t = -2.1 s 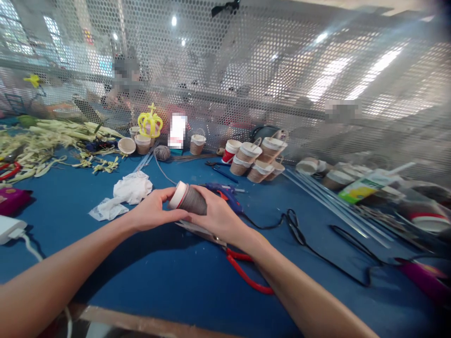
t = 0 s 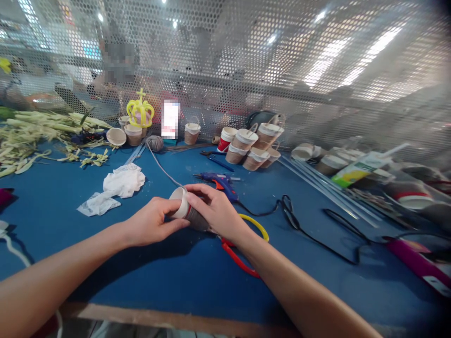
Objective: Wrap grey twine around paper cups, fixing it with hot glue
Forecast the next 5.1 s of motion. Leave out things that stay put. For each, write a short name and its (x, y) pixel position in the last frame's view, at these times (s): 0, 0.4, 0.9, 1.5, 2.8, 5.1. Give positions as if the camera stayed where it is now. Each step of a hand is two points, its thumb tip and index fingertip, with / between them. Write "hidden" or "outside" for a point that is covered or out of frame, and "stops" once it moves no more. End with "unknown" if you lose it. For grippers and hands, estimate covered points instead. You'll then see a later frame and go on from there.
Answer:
twine-wrapped paper cup: (190, 209) (186, 198) (184, 199) (182, 199) (180, 201) hidden
blue hot glue gun: (221, 183) (220, 181) (230, 175) (223, 190) (215, 202) (225, 198)
left hand: (188, 223)/(186, 224) (185, 202)/(186, 199) (182, 202)/(189, 198) (177, 190)/(184, 200) (176, 188)/(183, 198) unknown
right hand: (186, 194)/(181, 189) (221, 185)/(227, 187) (221, 186)/(223, 191) (211, 201)/(220, 211) (212, 211)/(217, 218) (217, 206)/(236, 221)

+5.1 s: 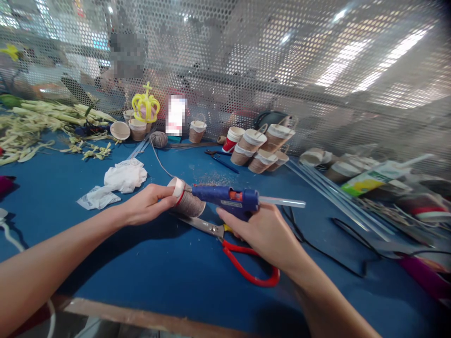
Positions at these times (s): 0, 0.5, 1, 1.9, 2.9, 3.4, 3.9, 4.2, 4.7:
twine-wrapped paper cup: hidden (186, 199) (185, 199) (182, 198) (187, 200) (187, 199) (190, 202) (193, 207) (195, 215)
blue hot glue gun: (230, 200) (229, 200) (227, 203) (222, 205) (228, 190) (233, 171) (228, 175) (225, 179) (225, 179)
grey twine strand: (160, 164) (160, 164) (160, 164) (160, 164) (160, 164) (160, 164) (160, 164) (160, 164) (182, 162)
right hand: (220, 208)/(239, 225) (219, 208)/(238, 224) (221, 212)/(228, 222) (217, 215)/(224, 225) (217, 201)/(231, 217) (225, 175)/(225, 181) unknown

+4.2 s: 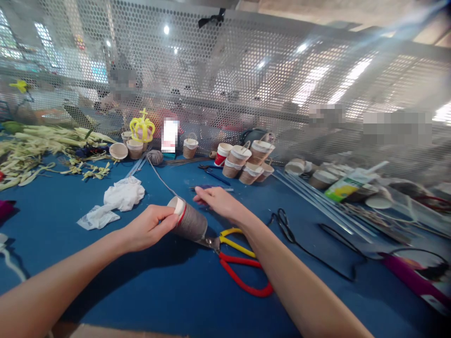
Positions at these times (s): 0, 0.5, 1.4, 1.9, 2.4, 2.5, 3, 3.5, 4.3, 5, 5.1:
twine-wrapped paper cup: (188, 221) (191, 228) (190, 231) (190, 232) (191, 232) (191, 233) (188, 213) (190, 215) (189, 219) (181, 217) (179, 213)
grey twine strand: (161, 180) (177, 180) (182, 181) (175, 187) (170, 187) (171, 187) (155, 178) stops
left hand: (177, 216)/(165, 229) (180, 217)/(173, 235) (177, 215)/(177, 233) (178, 218)/(170, 237) (177, 220)/(173, 242) (178, 221)/(172, 245) (176, 213)/(182, 228) (181, 220)/(185, 213) (183, 216)/(189, 216) (178, 202)/(179, 214) (176, 202)/(176, 215)
right hand: (197, 188)/(194, 202) (184, 190)/(184, 194) (190, 184)/(192, 192) (183, 194)/(186, 200) (179, 199)/(181, 206) (177, 201)/(179, 207) (194, 201)/(187, 200) (186, 227)/(190, 199) (186, 232)/(190, 202) (193, 217)/(197, 195) (209, 197)/(213, 187)

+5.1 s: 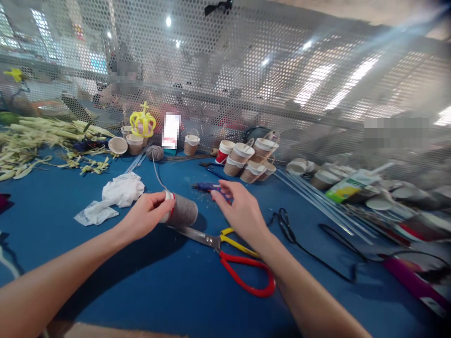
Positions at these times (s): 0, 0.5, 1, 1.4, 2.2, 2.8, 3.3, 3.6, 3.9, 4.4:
twine-wrapped paper cup: (180, 210) (173, 203) (173, 205) (171, 205) (173, 206) stops
blue hot glue gun: (214, 189) (214, 190) (218, 200) (213, 211) (205, 221) (204, 224) (209, 215) stops
left hand: (177, 199)/(177, 212) (171, 191)/(172, 203) (171, 191)/(172, 202) (171, 190)/(169, 203) (171, 191)/(166, 205) (171, 191)/(166, 205) (172, 194)/(170, 208) stops
right hand: (211, 194)/(215, 185) (220, 195)/(221, 190) (209, 216)/(207, 214) (206, 224)/(207, 228) (207, 229)/(209, 236) (208, 230)/(211, 239) (210, 224)/(211, 230) stops

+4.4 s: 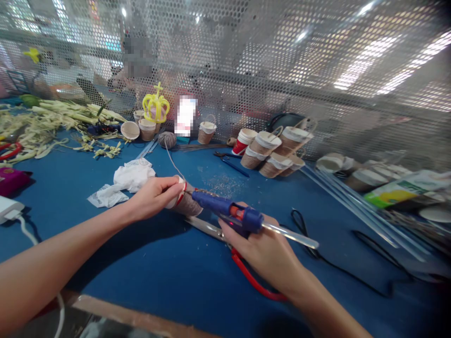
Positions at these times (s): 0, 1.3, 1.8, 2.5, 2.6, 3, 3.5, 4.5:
blue hot glue gun: (230, 211) (235, 207) (222, 220) (226, 215) (228, 215) (237, 206) (239, 198) (227, 174)
right hand: (225, 220)/(227, 227) (229, 214)/(226, 219) (224, 226)/(227, 235) (224, 224)/(226, 229) (225, 223)/(226, 228) (231, 214)/(230, 225) (226, 208)/(232, 220) (223, 174)/(227, 178)

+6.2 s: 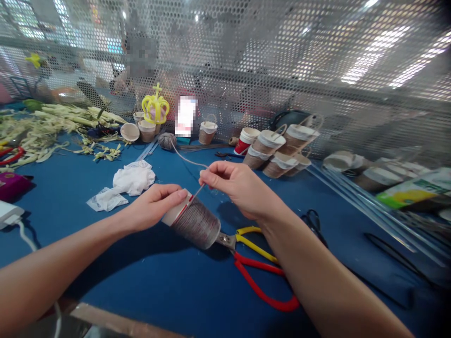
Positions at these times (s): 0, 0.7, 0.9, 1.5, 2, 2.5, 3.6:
twine-wrapped paper cup: (193, 222) (197, 220) (198, 220) (197, 220) (194, 208) (197, 202) (187, 202)
grey twine strand: (190, 162) (186, 168) (185, 168) (183, 169) (171, 164) stops
left hand: (189, 192)/(181, 209) (187, 195)/(175, 212) (187, 196)/(175, 214) (185, 195)/(174, 213) (182, 185)/(182, 202) (189, 205)/(195, 198) (185, 188)/(176, 202)
right hand: (199, 173)/(203, 183) (193, 178)/(200, 190) (192, 181)/(199, 192) (188, 186)/(196, 195) (200, 196)/(193, 197) (195, 208)/(197, 188) (228, 177)/(230, 175)

